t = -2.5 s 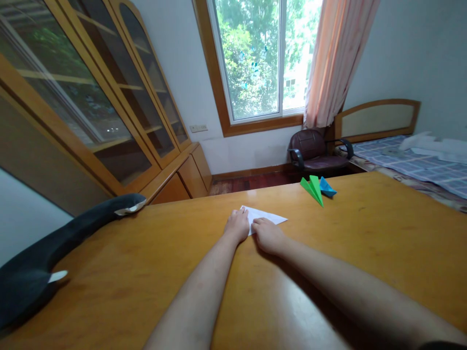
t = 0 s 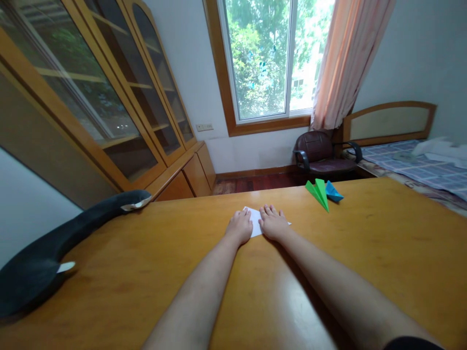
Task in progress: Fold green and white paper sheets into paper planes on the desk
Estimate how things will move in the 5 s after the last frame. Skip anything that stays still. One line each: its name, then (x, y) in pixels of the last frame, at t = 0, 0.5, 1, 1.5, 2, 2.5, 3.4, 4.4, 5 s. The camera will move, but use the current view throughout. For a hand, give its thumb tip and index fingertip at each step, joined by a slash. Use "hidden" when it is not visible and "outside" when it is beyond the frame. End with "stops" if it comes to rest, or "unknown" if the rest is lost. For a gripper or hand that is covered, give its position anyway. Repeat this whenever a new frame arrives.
white paper sheet: (256, 223) (256, 222) (249, 223) (255, 225) (259, 225) (261, 225) (264, 216) stops
left hand: (251, 221)/(251, 212) (260, 231)/(251, 212) (245, 236)/(236, 216) (231, 220)/(228, 217) (255, 239)/(242, 215) (248, 229)/(244, 208) (248, 218)/(251, 218) stops

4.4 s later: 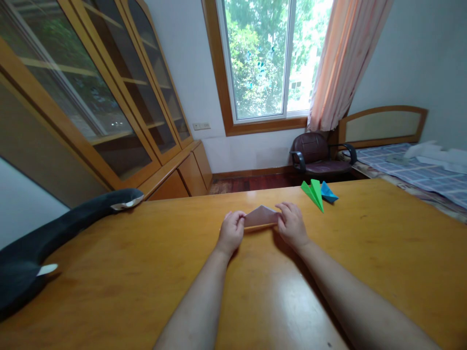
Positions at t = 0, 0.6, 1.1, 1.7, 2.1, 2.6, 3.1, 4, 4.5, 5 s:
white paper sheet: (261, 217) (260, 214) (257, 208) (256, 218) (256, 217) (257, 217) (258, 217) (261, 224) (263, 227) (264, 227)
left hand: (242, 218)/(247, 218) (241, 218)/(245, 216) (243, 211)/(239, 206) (237, 210)/(229, 202) (240, 210)/(234, 202) (242, 211)/(235, 201) (245, 212)/(236, 202) (252, 218)/(253, 215) (253, 218)/(252, 218) (255, 220)/(255, 218)
right hand: (280, 215)/(274, 208) (274, 218)/(271, 216) (268, 215)/(270, 222) (267, 218)/(267, 223) (269, 216)/(270, 222) (270, 216)/(270, 222) (269, 215)/(271, 221) (270, 215)/(269, 218) (274, 212)/(275, 201) (271, 218)/(270, 216)

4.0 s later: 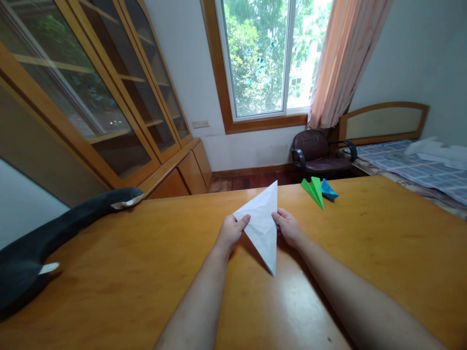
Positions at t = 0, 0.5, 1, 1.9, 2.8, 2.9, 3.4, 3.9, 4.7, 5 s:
right hand: (270, 213)/(269, 216) (274, 210)/(275, 199) (271, 216)/(270, 213) (272, 218)/(271, 217) (272, 215)/(273, 213) (272, 215)/(273, 213) (272, 214)/(271, 214) (272, 215)/(272, 214) (276, 215)/(275, 195) (273, 220)/(264, 219)

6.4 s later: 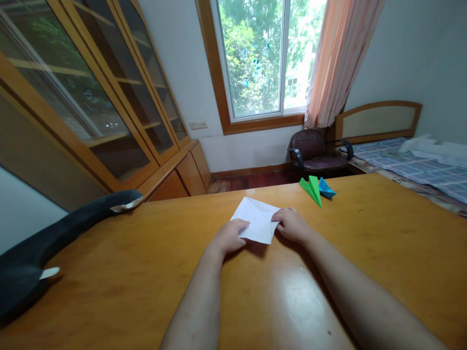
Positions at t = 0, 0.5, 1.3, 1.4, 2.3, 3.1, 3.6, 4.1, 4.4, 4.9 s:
white paper sheet: (257, 220) (255, 218) (256, 220) (255, 220) (258, 217) (259, 217) (259, 215) (260, 216) (261, 218) (263, 213)
left hand: (248, 243)/(253, 226) (242, 226)/(237, 209) (258, 233)/(244, 215) (259, 235)/(243, 214) (241, 217)/(246, 209) (243, 218)/(245, 221) (242, 219)/(245, 220) (243, 219)/(245, 221) (243, 220)/(247, 223) (252, 222)/(249, 206)
right hand: (277, 224)/(272, 226) (278, 218)/(274, 214) (268, 223)/(272, 223) (269, 223)/(272, 222) (278, 212)/(277, 218) (279, 216)/(275, 219) (282, 218)/(275, 218) (273, 218)/(275, 222) (274, 222)/(274, 228) (274, 215)/(272, 217)

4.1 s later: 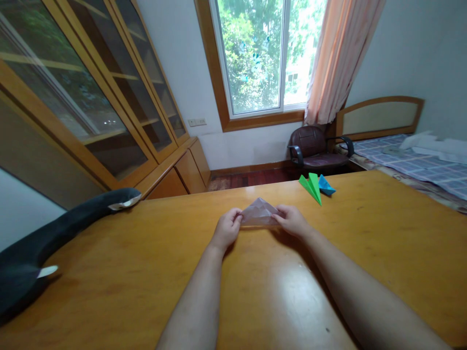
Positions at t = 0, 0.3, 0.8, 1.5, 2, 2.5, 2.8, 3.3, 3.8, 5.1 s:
white paper sheet: (259, 214) (260, 216) (262, 211) (254, 212) (256, 210) (256, 211) (259, 211) (261, 226) (260, 228) (266, 222)
left hand: (241, 217)/(244, 219) (242, 218)/(246, 221) (251, 220)/(248, 204) (246, 219)/(253, 217) (251, 220)/(256, 219) (249, 218)/(253, 218) (244, 210)/(250, 213) (247, 213)/(245, 215) (253, 213)/(249, 215) (260, 223)/(257, 212)
right hand: (272, 216)/(274, 220) (273, 219)/(273, 226) (273, 213)/(271, 215) (263, 223)/(263, 220) (267, 216)/(264, 219) (269, 213)/(267, 216) (274, 206)/(272, 208) (275, 209)/(274, 212) (268, 212)/(269, 214) (265, 208)/(268, 209)

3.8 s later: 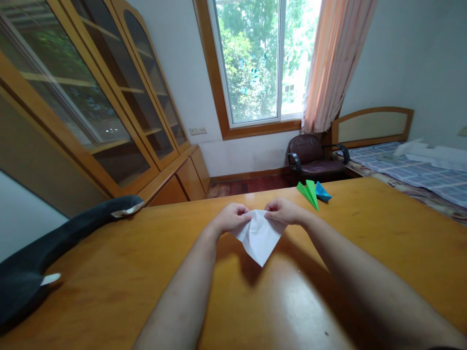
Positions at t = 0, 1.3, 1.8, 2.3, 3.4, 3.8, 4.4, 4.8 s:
left hand: (253, 219)/(249, 221) (260, 229)/(257, 218) (260, 229)/(260, 226) (256, 226)/(257, 225) (252, 223)/(252, 225) (251, 224)/(250, 222) (250, 222)/(248, 216) (250, 230)/(252, 226)

